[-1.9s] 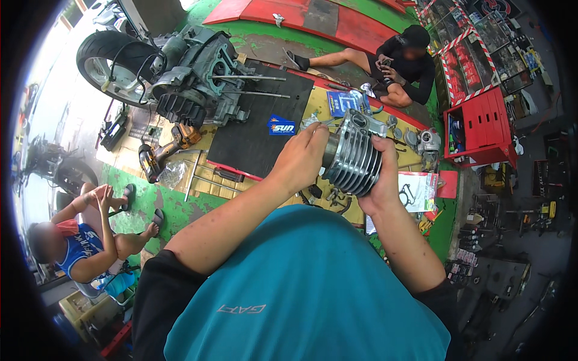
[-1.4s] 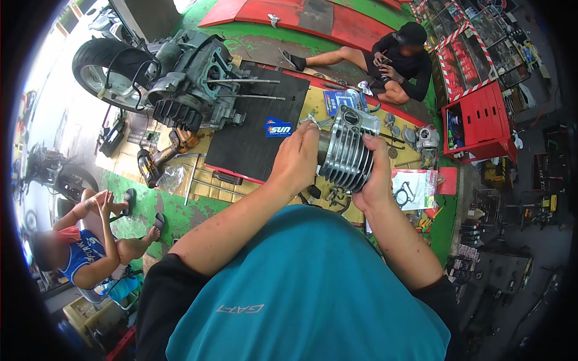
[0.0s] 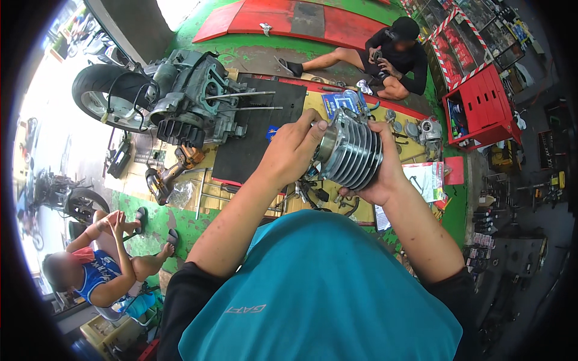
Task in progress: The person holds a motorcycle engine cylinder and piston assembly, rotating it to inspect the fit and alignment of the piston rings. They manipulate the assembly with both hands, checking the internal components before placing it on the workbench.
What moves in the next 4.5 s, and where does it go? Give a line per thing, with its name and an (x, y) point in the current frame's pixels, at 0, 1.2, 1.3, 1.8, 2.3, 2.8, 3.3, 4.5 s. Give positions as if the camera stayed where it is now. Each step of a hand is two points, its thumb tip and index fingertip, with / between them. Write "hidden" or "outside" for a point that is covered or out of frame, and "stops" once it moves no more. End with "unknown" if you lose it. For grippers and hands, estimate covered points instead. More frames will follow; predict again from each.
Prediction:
finned silver engine cylinder with piston: (349, 152) (361, 141) (363, 147) (369, 191) (370, 201) (371, 207) (377, 210) (372, 193)
left hand: (321, 126)/(317, 128) (327, 113)/(329, 104) (320, 112)/(343, 98) (368, 154)/(394, 139) (369, 178)/(399, 148) (361, 190)/(401, 156) (345, 213)/(390, 171) (316, 216)/(346, 177)
right hand: (374, 121)/(340, 132) (392, 109)/(344, 119) (396, 115)/(343, 121) (396, 148)/(341, 155) (394, 148)/(334, 156) (402, 153)/(338, 158) (414, 152)/(348, 146) (419, 168)/(362, 162)

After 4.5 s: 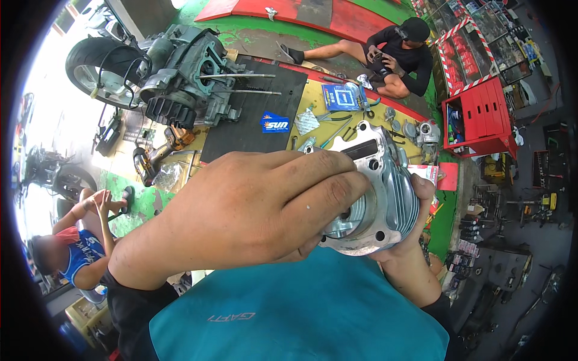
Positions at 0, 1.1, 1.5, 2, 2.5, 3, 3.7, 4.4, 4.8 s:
finned silver engine cylinder with piston: (372, 197) (369, 193) (349, 195) (268, 162) (257, 148) (259, 152) (253, 151) (254, 151) (258, 148)
left hand: (311, 218)/(350, 180) (307, 226)/(346, 163) (310, 237)/(310, 176) (254, 182)/(239, 170) (267, 176)/(243, 160) (261, 180)/(238, 161) (246, 176)/(224, 158) (246, 172)/(224, 155) (256, 173)/(235, 157)
right hand: (422, 174)/(362, 160) (399, 164)/(350, 162) (368, 161)/(314, 176) (284, 169)/(277, 153) (263, 150)/(274, 130) (302, 141)/(309, 128) (376, 195)/(374, 198) (371, 194)/(370, 193) (313, 222)/(315, 205)

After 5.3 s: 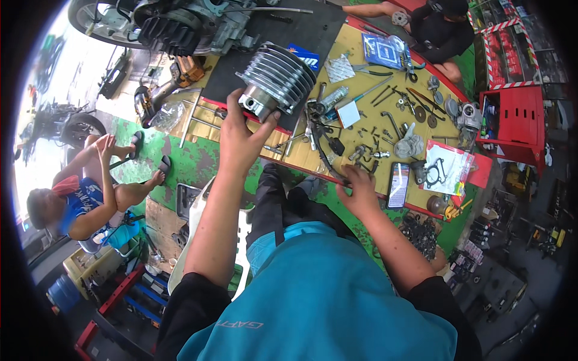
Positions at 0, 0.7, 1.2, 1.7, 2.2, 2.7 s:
clear plastic bag: (168, 116) (168, 116) (168, 116) (168, 116) (163, 116) (166, 129)
left hand: (275, 114)/(246, 91) (240, 120)/(208, 95) (192, 130)/(191, 132) (198, 94)/(200, 94) (197, 100)/(197, 100) (165, 92)/(166, 89)
right hand: (343, 185)/(348, 168) (371, 185)/(371, 182) (383, 195)/(382, 193) (377, 202)/(375, 197) (287, 181)/(288, 173) (232, 175)/(233, 169)

